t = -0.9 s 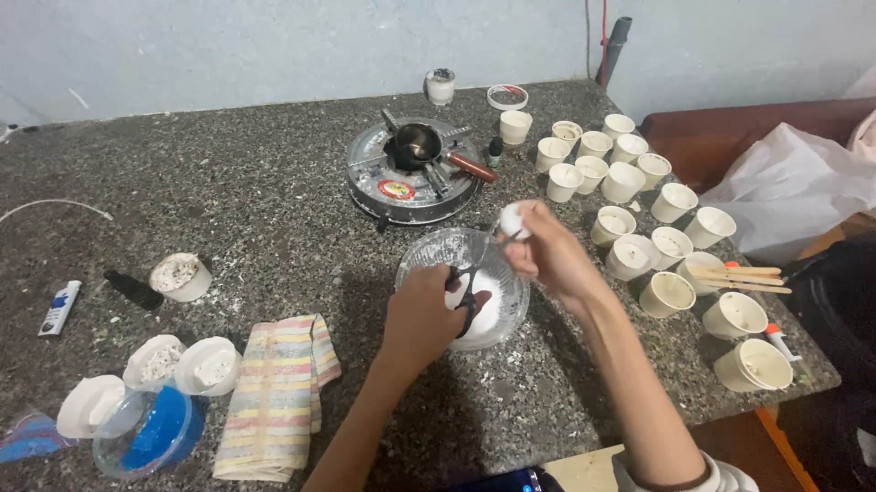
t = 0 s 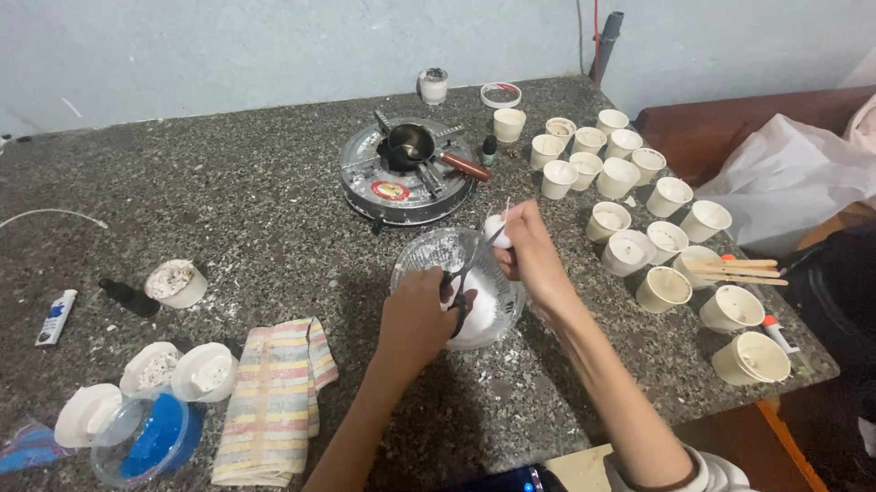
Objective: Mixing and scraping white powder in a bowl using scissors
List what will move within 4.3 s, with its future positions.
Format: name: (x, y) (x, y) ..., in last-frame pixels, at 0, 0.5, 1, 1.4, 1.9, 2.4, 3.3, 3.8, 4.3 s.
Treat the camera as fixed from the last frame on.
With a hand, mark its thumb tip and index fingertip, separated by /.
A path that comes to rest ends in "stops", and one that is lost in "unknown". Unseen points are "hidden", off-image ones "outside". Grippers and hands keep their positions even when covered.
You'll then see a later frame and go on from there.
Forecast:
black-handled scissors: (468, 272) (467, 273) (467, 273) (463, 276) (466, 275) (463, 274) (451, 277) (464, 268) (453, 265)
small white egg-shaped candle with wick: (498, 231) (501, 225) (510, 222) (499, 233) (506, 226) (505, 229) (501, 222) (509, 213) (499, 204)
left hand: (471, 298)/(445, 300) (473, 301)/(447, 302) (471, 304)/(453, 305) (468, 303)/(448, 310) (480, 299)/(447, 302) (484, 296)/(451, 307) (475, 301)/(467, 289) (476, 290)/(448, 287) (452, 294)/(442, 293)
right hand: (506, 223)/(503, 219) (511, 218)/(505, 213) (518, 214)/(506, 210) (508, 213)/(499, 221) (518, 216)/(513, 218) (517, 212)/(511, 221) (498, 221)/(490, 219) (544, 195)/(492, 201) (503, 210)/(503, 180)

